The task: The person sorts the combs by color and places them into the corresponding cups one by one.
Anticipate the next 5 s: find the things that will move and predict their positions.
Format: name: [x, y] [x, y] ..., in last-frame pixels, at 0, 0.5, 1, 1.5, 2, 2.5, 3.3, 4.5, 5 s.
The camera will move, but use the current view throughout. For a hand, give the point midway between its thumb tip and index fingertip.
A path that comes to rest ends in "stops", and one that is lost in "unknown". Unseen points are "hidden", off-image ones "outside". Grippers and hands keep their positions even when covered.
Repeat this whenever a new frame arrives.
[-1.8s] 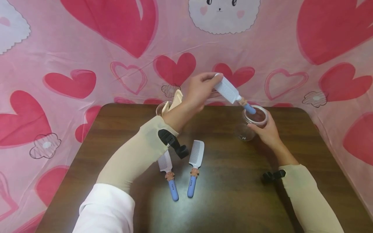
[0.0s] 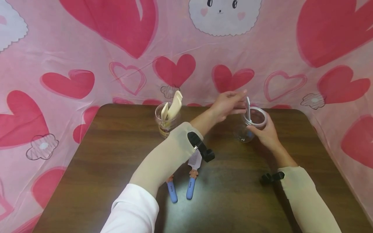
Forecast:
light blue comb with bear handle: [170, 175] [170, 175] [170, 175] [170, 175] [170, 175] [165, 172] [162, 167] [185, 132] [200, 116]
left hand: [247, 92] [234, 101] [217, 128] [189, 146] [165, 159] [162, 157] [151, 151] [166, 115] [182, 99]

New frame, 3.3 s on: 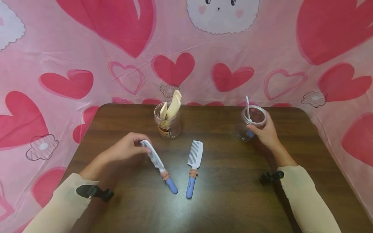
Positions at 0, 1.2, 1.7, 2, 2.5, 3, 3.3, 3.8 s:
light blue comb with bear handle: [161, 167] [183, 133] [198, 116] [208, 105] [228, 97] [237, 96] [243, 98] [249, 101]
left hand: [150, 151] [165, 115] [181, 98] [195, 86] [218, 77] [230, 76] [237, 79] [246, 79]

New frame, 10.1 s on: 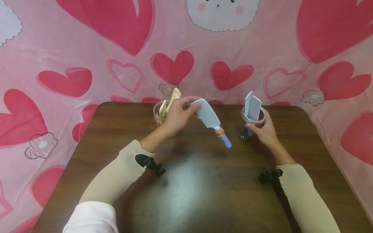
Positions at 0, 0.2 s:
light blue comb with bear handle: [216, 126] [219, 118]
left hand: [203, 102] [206, 92]

